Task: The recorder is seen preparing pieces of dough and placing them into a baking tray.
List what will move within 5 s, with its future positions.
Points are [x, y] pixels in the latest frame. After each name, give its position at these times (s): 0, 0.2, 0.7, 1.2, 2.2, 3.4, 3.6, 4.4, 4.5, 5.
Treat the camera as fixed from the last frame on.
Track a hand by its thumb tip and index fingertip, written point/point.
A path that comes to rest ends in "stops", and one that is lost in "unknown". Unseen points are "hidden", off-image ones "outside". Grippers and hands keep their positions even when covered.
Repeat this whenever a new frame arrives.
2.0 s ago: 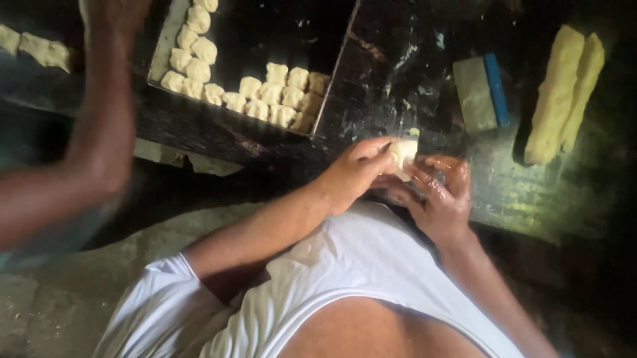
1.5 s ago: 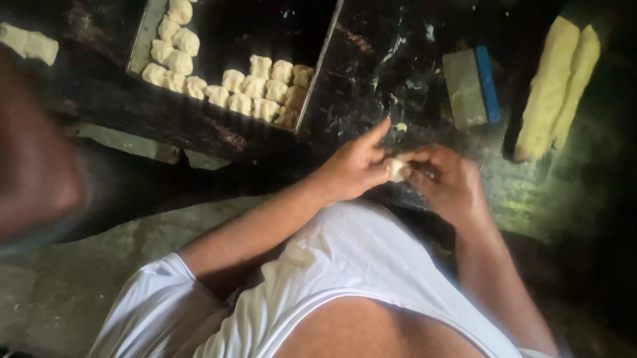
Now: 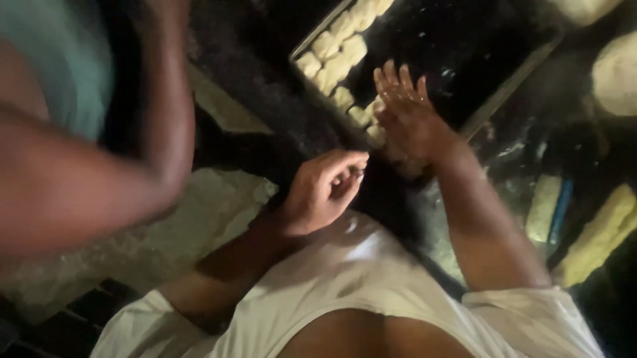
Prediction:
small dough piece: [378, 103] [445, 130] stops
long thick dough strip: [595, 235] [595, 235] [595, 235] [607, 220] [590, 321] [599, 335] [601, 337] [596, 330] [598, 329] [612, 337]
left hand: [360, 177]/[365, 156] [362, 181]/[368, 161] [381, 189]/[392, 175] [463, 235]/[474, 220] [556, 294]/[554, 279] [538, 290]/[541, 282] [536, 286]/[537, 278] [496, 264]/[502, 250] [494, 260]/[501, 250] [502, 243]/[516, 235]
right hand: [382, 110]/[389, 66] [400, 103]/[390, 101] [434, 126]/[423, 123] outside outside [548, 318]/[567, 306] [539, 313]/[558, 300] [507, 285]/[529, 267] [494, 282]/[516, 264] [470, 269]/[503, 249]

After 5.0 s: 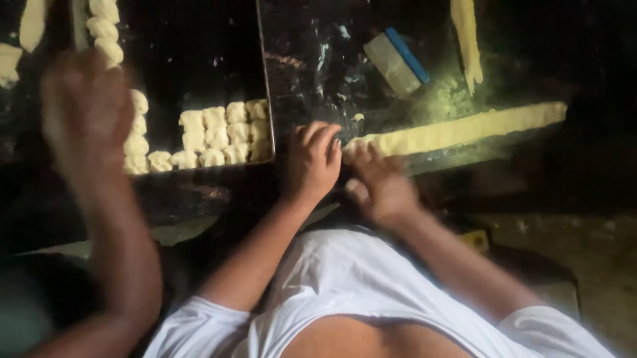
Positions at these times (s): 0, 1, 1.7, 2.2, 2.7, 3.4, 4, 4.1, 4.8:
long thick dough strip: [450, 132] [402, 122] [416, 120] [416, 120] [416, 120] hidden hidden hidden hidden
blue-handled dough scraper: [396, 62] [396, 62] [344, 39] [356, 141] [412, 129] [534, 104] [527, 41] [433, 46] [343, 40]
left hand: [340, 142]/[340, 127] [301, 146]/[304, 132] [279, 149]/[284, 141] [297, 155]/[298, 146] [294, 151]/[294, 144] [311, 143]/[309, 135] [309, 147]/[307, 134] [308, 147]/[307, 133] [289, 160]/[285, 148]
right hand: [349, 179]/[357, 141] [511, 79]/[498, 83] [339, 68]/[356, 10] [360, 148]/[367, 132] [426, 138]/[433, 115] [549, 104]/[556, 91] [534, 50]/[531, 34] [450, 45]/[451, 33] [320, 144]/[319, 134]

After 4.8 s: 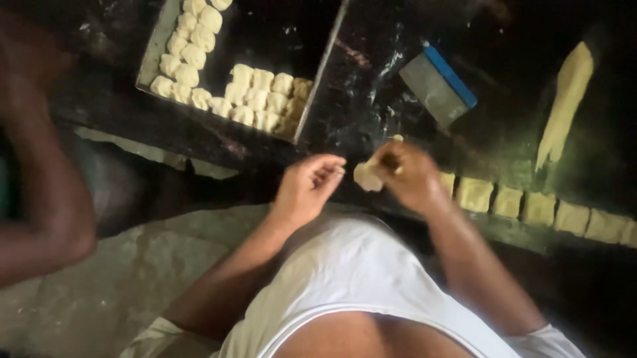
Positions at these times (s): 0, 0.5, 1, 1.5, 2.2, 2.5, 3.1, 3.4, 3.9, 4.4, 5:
tapered dough strip: [565, 102] [565, 102] [568, 89] [559, 102] stops
small dough piece: [369, 176] [371, 170] [373, 167] [397, 172] [391, 170] [411, 167] [394, 154] [387, 161] [367, 155] [329, 89] [326, 77]
left hand: [342, 171]/[343, 159] [370, 164]/[379, 161] [380, 172]/[382, 157] [401, 183]/[408, 170] [391, 163]/[394, 153] [407, 180]/[395, 174] [390, 159]/[400, 146] [374, 167]/[377, 154] [298, 146]/[295, 123] [285, 139]/[282, 118] [326, 76]/[336, 66]
right hand: [375, 169]/[378, 160] [482, 166]/[476, 156] [548, 146]/[555, 137] [411, 172]/[419, 158] [409, 179]/[411, 174] [421, 167]/[420, 152] [399, 183]/[403, 170] [388, 160]/[386, 149] [389, 141]/[382, 134] [344, 91]/[353, 77] [411, 149]/[408, 137]

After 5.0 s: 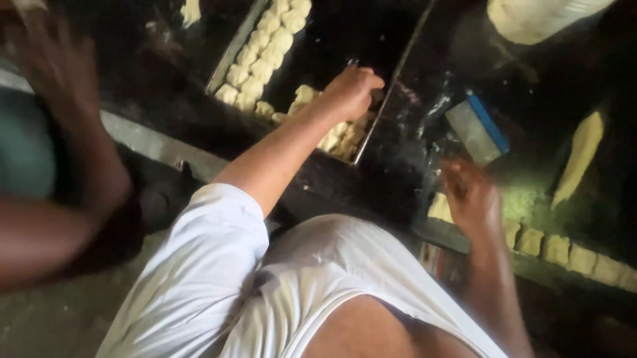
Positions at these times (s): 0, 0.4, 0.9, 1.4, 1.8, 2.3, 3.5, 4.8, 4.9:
small dough piece: [375, 95] [369, 97] [360, 88] stops
small dough piece: [440, 208] [440, 208] [429, 204] [437, 195] [453, 191] [450, 186] [423, 174] [368, 100] [369, 67]
left hand: [369, 93]/[380, 85] [366, 88]/[370, 84] [411, 196]/[421, 164] [433, 187]/[437, 180] [447, 198]/[440, 189] [444, 191]/[452, 180] [419, 171]/[422, 174] [331, 118]/[331, 100] [335, 106]/[334, 91]
right hand: [447, 175]/[445, 164] [493, 209]/[491, 201] [441, 213]/[443, 202] [438, 214]/[451, 202] [461, 194]/[461, 183] [455, 199]/[466, 193] [414, 199]/[426, 179] [379, 108]/[387, 91] [373, 81]/[376, 71]

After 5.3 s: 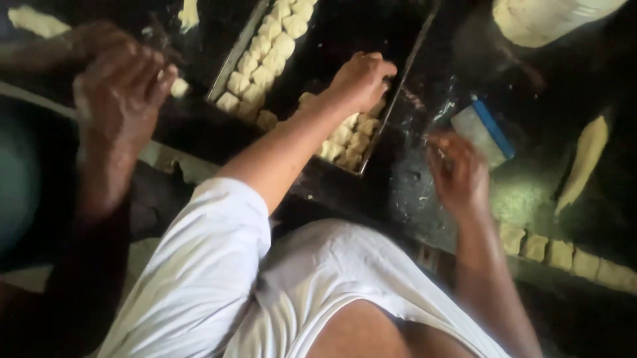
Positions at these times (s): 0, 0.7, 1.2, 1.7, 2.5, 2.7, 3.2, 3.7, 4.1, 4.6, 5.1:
tapered dough strip: [583, 161] [583, 161] [583, 161] [583, 161] [583, 161] [583, 161] [605, 156] [611, 156] [592, 153] stops
small dough piece: [478, 224] [478, 224] [478, 224] [478, 224] [481, 234] [457, 207] [436, 185] [433, 189] [437, 196] [448, 192] [447, 187]
left hand: [382, 83]/[391, 73] [378, 92]/[375, 83] [380, 101]/[381, 96] [378, 79]/[384, 69] [463, 220]/[465, 211] [460, 215]/[464, 208] [428, 215]/[437, 187] [432, 187]/[431, 180] [432, 199]/[433, 190] [448, 204]/[454, 189] [449, 193]/[460, 189]
right hand: [433, 151]/[431, 141] [469, 222]/[471, 213] [461, 220]/[460, 210] [487, 226]/[488, 216] [497, 238]/[504, 229] [479, 226]/[477, 218] [589, 208]/[592, 204] [590, 202]/[591, 201] [576, 188]/[580, 183] [465, 192]/[469, 190] [450, 204]/[465, 188]

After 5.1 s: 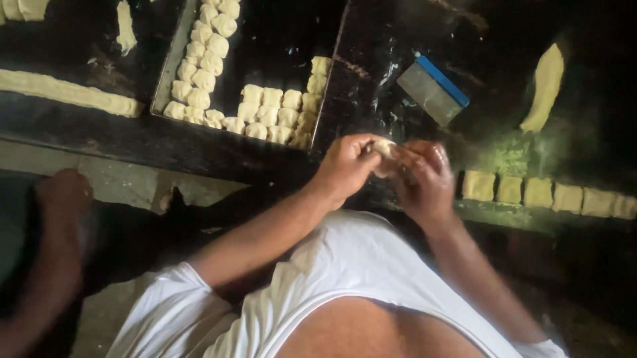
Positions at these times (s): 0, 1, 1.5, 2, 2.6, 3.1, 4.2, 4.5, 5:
small dough piece: [384, 154] [405, 162] [389, 158] [377, 167] [336, 159] [266, 80] [312, 88] stops
small dough piece: [479, 185] [479, 185] [479, 185] [479, 185] [479, 185] [479, 185] [479, 185] [463, 200] [401, 173]
left hand: [384, 159]/[396, 153] [396, 172]/[383, 159] [387, 155]/[396, 155] [374, 152]/[363, 118] [272, 111]/[268, 90] [270, 80]/[267, 76] [380, 135]/[382, 124] [416, 195]/[418, 177] [395, 163]/[408, 171]
right hand: [388, 171]/[396, 151] [411, 165]/[412, 156] [393, 174]/[400, 170] [386, 167]/[388, 156] [352, 164]/[348, 139] [330, 107]/[325, 97] [500, 195]/[508, 174] [469, 198]/[477, 184] [407, 195]/[418, 172]

